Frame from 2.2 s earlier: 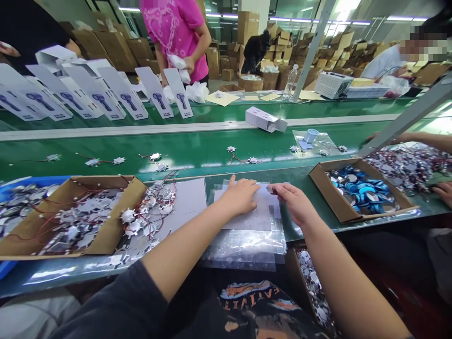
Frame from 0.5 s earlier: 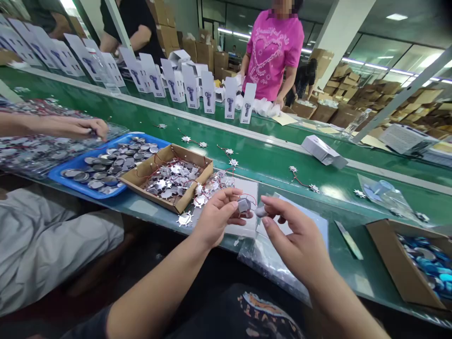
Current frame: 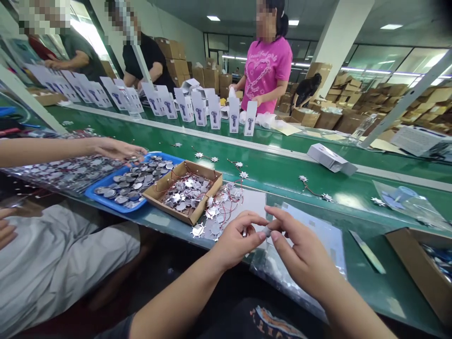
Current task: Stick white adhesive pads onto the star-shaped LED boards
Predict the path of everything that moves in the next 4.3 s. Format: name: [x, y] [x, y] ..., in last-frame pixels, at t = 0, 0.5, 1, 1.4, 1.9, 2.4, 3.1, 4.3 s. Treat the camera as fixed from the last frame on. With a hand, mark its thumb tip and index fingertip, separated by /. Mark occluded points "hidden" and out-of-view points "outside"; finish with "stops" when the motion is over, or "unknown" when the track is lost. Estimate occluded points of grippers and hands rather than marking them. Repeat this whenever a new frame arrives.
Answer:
star-shaped LED board with red wires: [257, 229] [259, 235] [258, 235] [260, 240] [254, 237] [255, 225] [258, 231] [256, 231]
small round adhesive pad: [268, 230] [271, 237] [274, 237] [270, 243] [261, 231] [254, 221] [258, 231] [256, 230]
left hand: [268, 234]/[268, 225] [272, 236]/[265, 237] [271, 237]/[267, 239] [269, 242]/[269, 244] [262, 231]/[263, 222] [261, 230]/[255, 214] [256, 239]/[262, 215] [258, 229]/[259, 217]
right hand: [273, 235]/[265, 210] [275, 243]/[267, 217] [278, 247]/[271, 219] [275, 246]/[266, 236] [279, 245]/[280, 246] [285, 250]/[278, 241] [263, 244]/[262, 237] [267, 244]/[265, 223]

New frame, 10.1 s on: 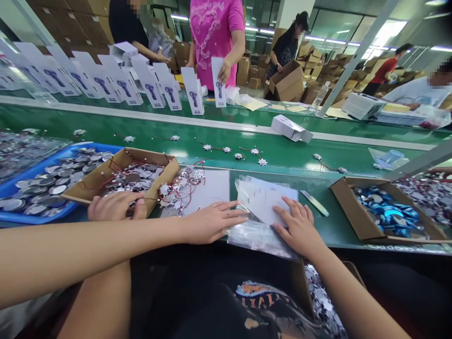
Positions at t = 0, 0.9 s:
left hand: [224, 231]/[247, 222] [228, 227]/[239, 214]
right hand: [277, 221]/[274, 208] [291, 218]/[289, 207]

